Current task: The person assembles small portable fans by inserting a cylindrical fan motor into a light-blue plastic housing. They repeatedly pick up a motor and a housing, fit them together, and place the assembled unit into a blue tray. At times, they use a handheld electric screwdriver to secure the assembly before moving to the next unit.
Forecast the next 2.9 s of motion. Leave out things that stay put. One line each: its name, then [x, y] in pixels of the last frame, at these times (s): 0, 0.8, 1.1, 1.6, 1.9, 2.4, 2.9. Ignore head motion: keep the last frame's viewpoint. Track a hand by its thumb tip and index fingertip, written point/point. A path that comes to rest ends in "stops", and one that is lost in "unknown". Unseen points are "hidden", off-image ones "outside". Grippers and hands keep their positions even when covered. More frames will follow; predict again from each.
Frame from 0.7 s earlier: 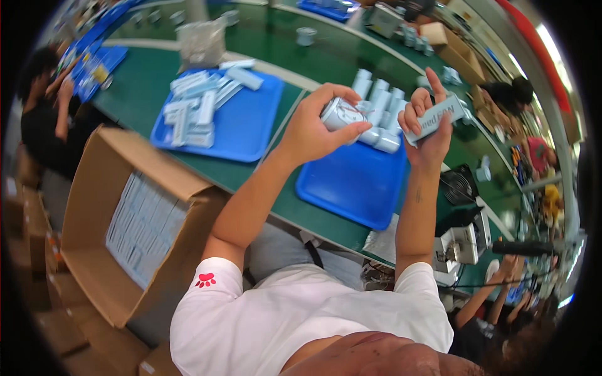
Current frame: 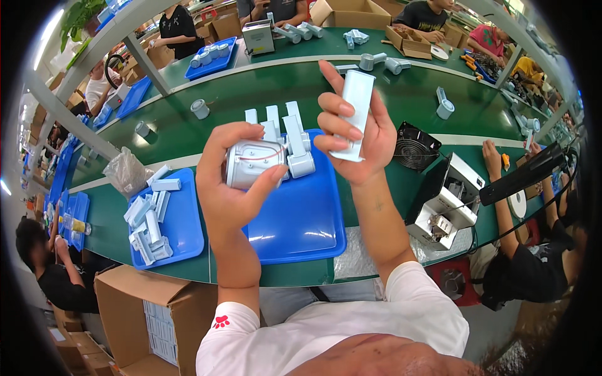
cylindrical fan motor head with wires: [256, 164] [272, 154] [278, 154] [280, 154] [283, 156] [293, 161] [285, 150]
light-blue rectangular plastic housing: [353, 116] [367, 118] [351, 124] [325, 144] [326, 147] [326, 149] [330, 122]
left hand: [281, 168]/[256, 132] [294, 157]/[276, 125] [306, 163]/[284, 125] [314, 163]/[288, 122] [313, 165]/[294, 125] [319, 166]/[301, 128] [313, 166]/[281, 105]
right hand: [376, 90]/[320, 65] [388, 130]/[377, 85] [375, 138]/[360, 87] [304, 169]/[338, 111] [298, 170]/[332, 116] [297, 166]/[340, 119] [308, 138]/[317, 108]

